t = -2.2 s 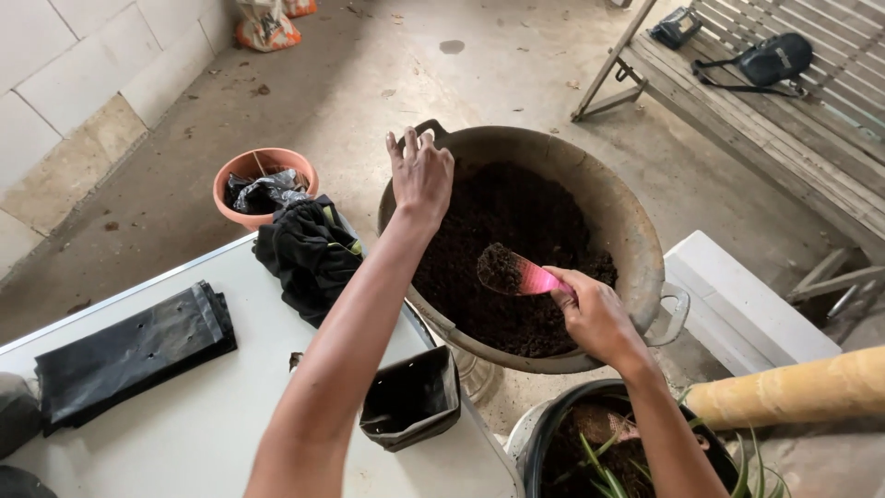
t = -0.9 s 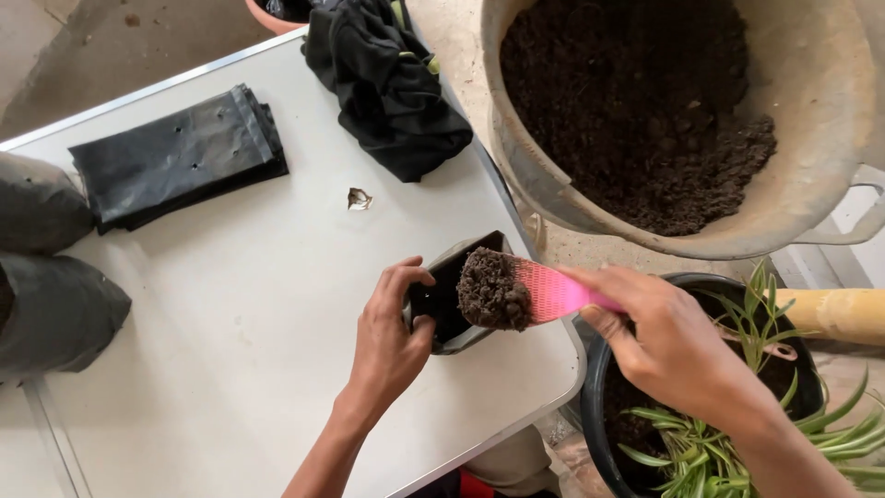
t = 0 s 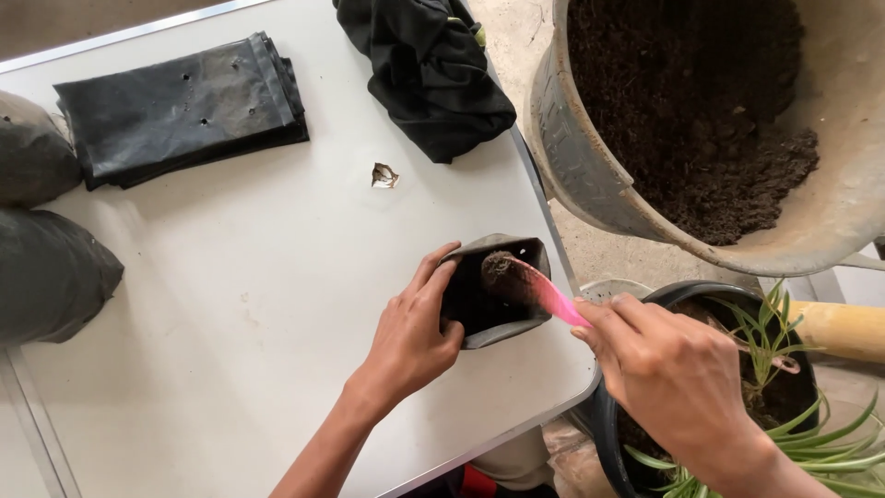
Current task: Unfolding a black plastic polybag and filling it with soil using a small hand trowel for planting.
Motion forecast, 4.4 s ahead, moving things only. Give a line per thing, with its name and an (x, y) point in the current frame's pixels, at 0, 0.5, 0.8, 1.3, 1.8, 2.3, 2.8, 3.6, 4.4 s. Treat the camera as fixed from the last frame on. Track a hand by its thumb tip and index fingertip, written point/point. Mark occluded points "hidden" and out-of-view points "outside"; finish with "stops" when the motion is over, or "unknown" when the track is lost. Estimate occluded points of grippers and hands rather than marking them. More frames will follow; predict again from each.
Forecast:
pink hand trowel: (539, 289) (540, 306) (517, 305) (582, 295) (732, 151) (668, 176) (664, 185) (717, 233) (543, 299)
open black plastic polybag: (492, 293) (494, 299) (494, 299) (493, 276) (512, 243) (515, 244) (526, 252) (520, 295) (503, 306)
left hand: (440, 327)/(460, 276) (442, 327)/(461, 273) (440, 330)/(465, 276) (452, 298)/(477, 243) (464, 260)/(489, 198) (466, 259)/(493, 197) (474, 269)/(501, 205) (469, 312)/(496, 262) (452, 329)/(475, 294)
right hand: (579, 327)/(581, 309) (573, 332)/(579, 306) (544, 326)/(548, 298) (633, 320)/(624, 297) (764, 196)/(763, 182) (710, 189)/(683, 164) (705, 193)/(668, 196) (782, 265)/(738, 234) (595, 343)/(577, 316)

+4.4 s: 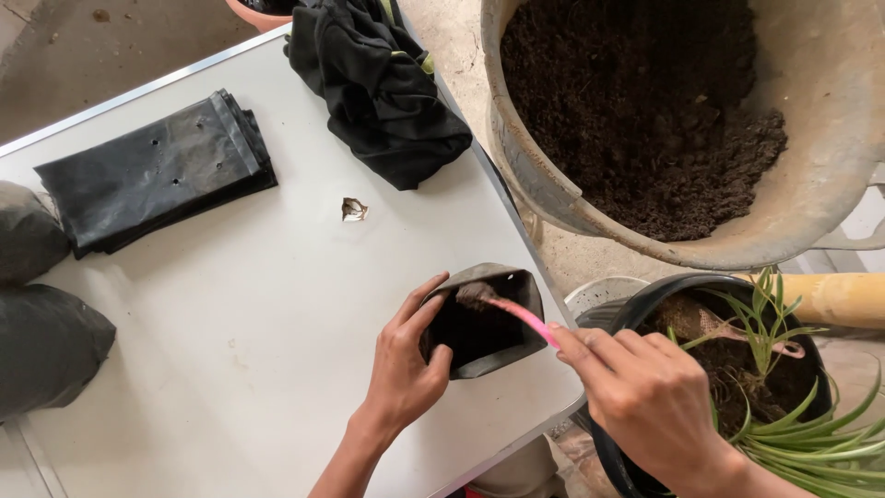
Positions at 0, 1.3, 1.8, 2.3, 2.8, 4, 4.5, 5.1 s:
pink hand trowel: (517, 311) (581, 323) (612, 107) (596, 83) (593, 99) (645, 87) (702, 110) (604, 323)
open black plastic polybag: (483, 321) (473, 313) (488, 287) (489, 283) (489, 281) (482, 288) (491, 300) (498, 337)
left hand: (434, 350)/(453, 312) (431, 333)/(455, 279) (440, 303)/(461, 249) (441, 298)/(463, 246) (440, 298)/(463, 246) (431, 302)/(456, 251) (437, 314)/(466, 266) (457, 355)/(486, 306)
right hand: (572, 349)/(552, 324) (628, 336)/(614, 307) (631, 133)/(641, 121) (614, 88)/(612, 79) (618, 101)/(611, 98) (685, 80)/(693, 128) (734, 102)/(785, 149) (637, 310)/(610, 298)

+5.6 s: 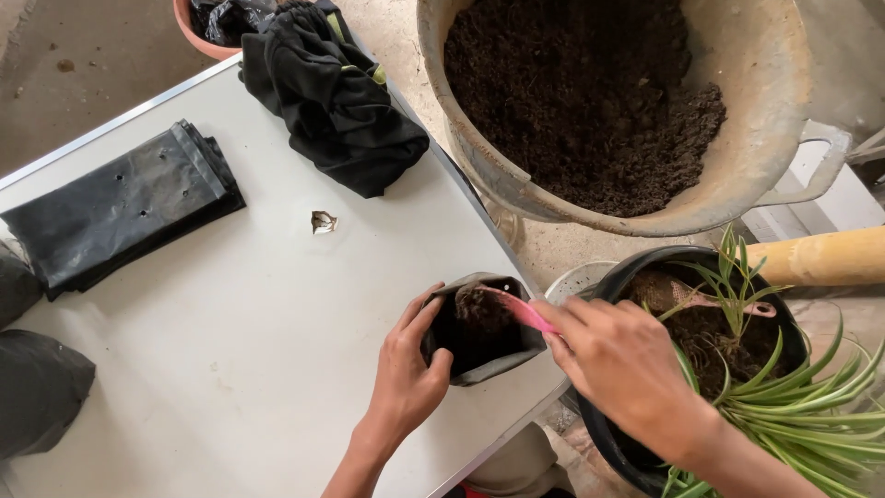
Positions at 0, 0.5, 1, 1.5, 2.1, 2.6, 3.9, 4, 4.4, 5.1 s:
pink hand trowel: (516, 308) (504, 333) (510, 336) (498, 337) (516, 342) (493, 332) (653, 161) (630, 168) (583, 163) (642, 129)
open black plastic polybag: (483, 329) (476, 332) (472, 332) (476, 339) (471, 337) (471, 338) (460, 303) stops
left hand: (434, 354)/(451, 298) (430, 357)/(446, 301) (426, 358)/(442, 311) (431, 368)/(446, 324) (427, 364)/(438, 316) (425, 365)/(438, 312) (415, 319)/(431, 260) (415, 318)/(431, 260) (409, 323)/(427, 261) (428, 333)/(419, 267)
right hand: (548, 345)/(536, 298) (562, 345)/(534, 340) (544, 367)/(530, 323) (522, 346)/(515, 312) (547, 354)/(546, 331) (515, 336)/(514, 308) (652, 173)/(689, 187) (641, 176)/(663, 182) (602, 162)/(601, 158) (675, 125)/(674, 121)

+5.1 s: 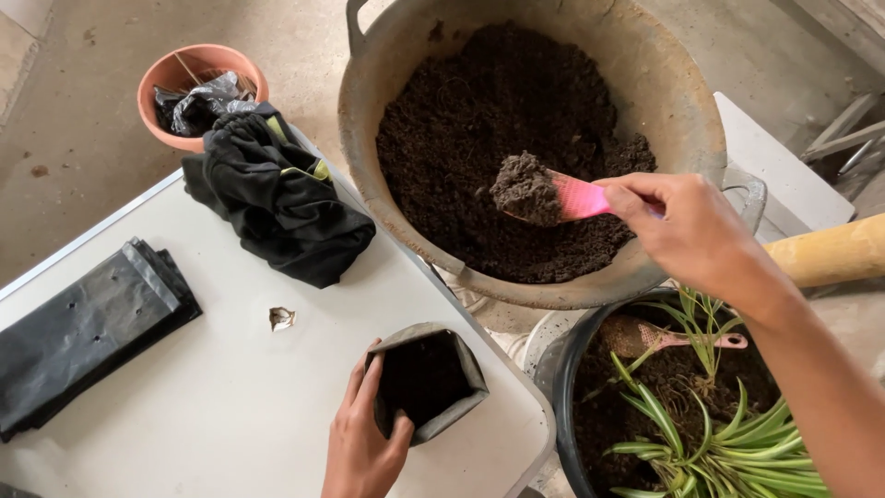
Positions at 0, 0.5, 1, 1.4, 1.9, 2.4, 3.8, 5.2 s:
pink hand trowel: (573, 198) (557, 296) (463, 377) (451, 381) (452, 406) (447, 402) (460, 394) (610, 235)
open black plastic polybag: (426, 382) (429, 385) (424, 396) (423, 396) (422, 398) (424, 407) (421, 399) (431, 382)
left hand: (400, 417)/(384, 348) (391, 429)/(389, 349) (387, 442)/(384, 362) (384, 444)/(385, 366) (386, 452)/(388, 374) (387, 453)/(385, 379) (386, 451)/(386, 377) (396, 431)/(392, 349)
right hand: (598, 196)/(602, 185) (590, 315)/(580, 277) (480, 405)/(480, 362) (488, 419)/(476, 389) (484, 416)/(483, 391) (468, 408)/(476, 397) (483, 404)/(498, 387) (649, 277)/(660, 259)

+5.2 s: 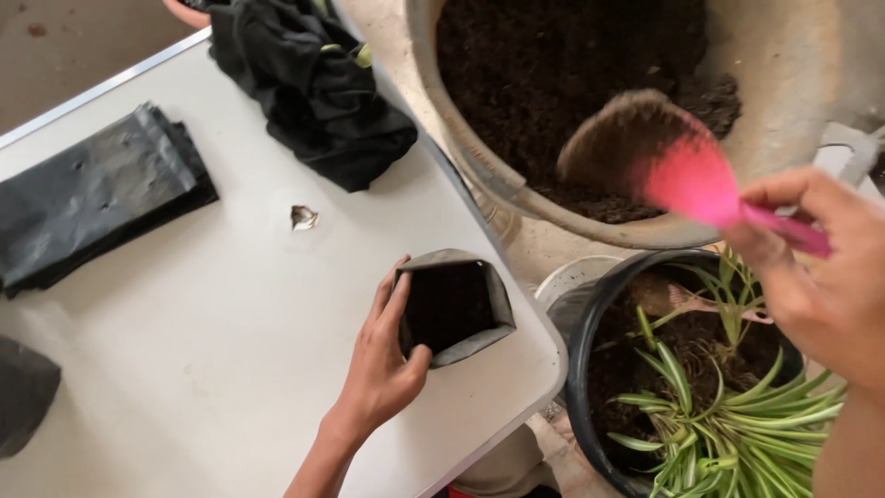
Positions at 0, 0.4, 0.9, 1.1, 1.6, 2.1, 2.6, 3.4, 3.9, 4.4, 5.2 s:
pink hand trowel: (687, 177) (671, 143) (670, 156) (658, 168) (608, 178) (586, 176) (603, 144) (576, 282) (513, 297) (516, 310) (490, 316)
left hand: (413, 348)/(418, 267) (414, 342)/(413, 268) (421, 329)/(412, 265) (427, 327)/(417, 265) (426, 326)/(411, 268) (425, 329)/(410, 271) (422, 333)/(414, 280) (429, 343)/(407, 285) (431, 351)/(417, 289) (417, 357)/(413, 288) (424, 367)/(414, 292)
right hand: (725, 228)/(737, 211) (715, 163)/(703, 175) (708, 173)/(691, 179) (695, 180)/(681, 173) (642, 178)/(627, 179) (606, 170)/(607, 179) (634, 143)/(630, 148) (621, 301)/(611, 298) (532, 328)/(539, 290) (545, 350)/(543, 322) (522, 340)/(517, 297)

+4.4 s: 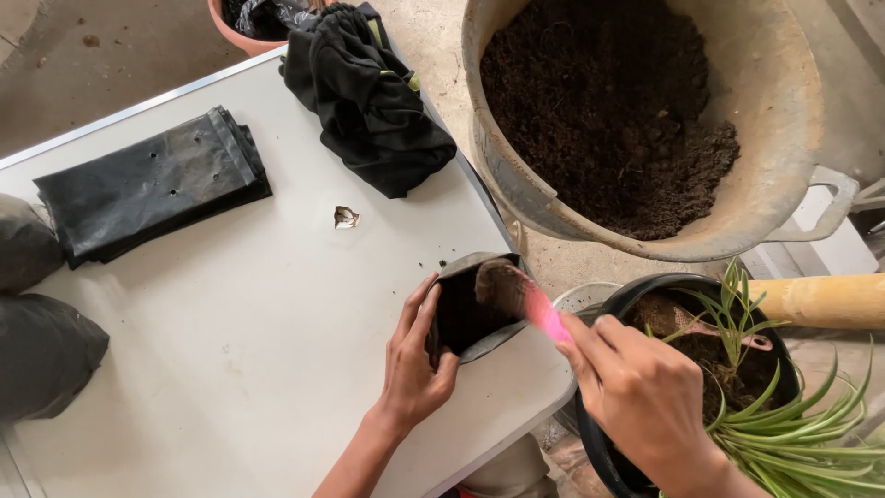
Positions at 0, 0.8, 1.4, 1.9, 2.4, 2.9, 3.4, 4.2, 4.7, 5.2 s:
pink hand trowel: (538, 307) (510, 315) (500, 341) (496, 336) (508, 329) (474, 344) (482, 336) (474, 352) (486, 358) (493, 360)
open black plastic polybag: (478, 307) (483, 317) (469, 318) (473, 314) (472, 319) (464, 325) (465, 340) (460, 337) (458, 348) (453, 345)
left hand: (440, 350)/(442, 284) (447, 358)/(443, 287) (445, 317)/(423, 283) (431, 346)/(407, 317) (443, 276)/(450, 265) (440, 287)/(446, 266) (421, 308)/(426, 303) (417, 305)/(422, 315) (414, 337)/(408, 319) (442, 289)/(457, 281)
right hand: (564, 344)/(562, 318) (540, 338)/(535, 300) (521, 365)/(521, 321) (513, 360)/(515, 316) (529, 352)/(527, 310) (498, 367)/(490, 321) (505, 358)/(498, 311) (496, 374)/(493, 329) (502, 378)/(498, 333) (513, 383)/(508, 337)

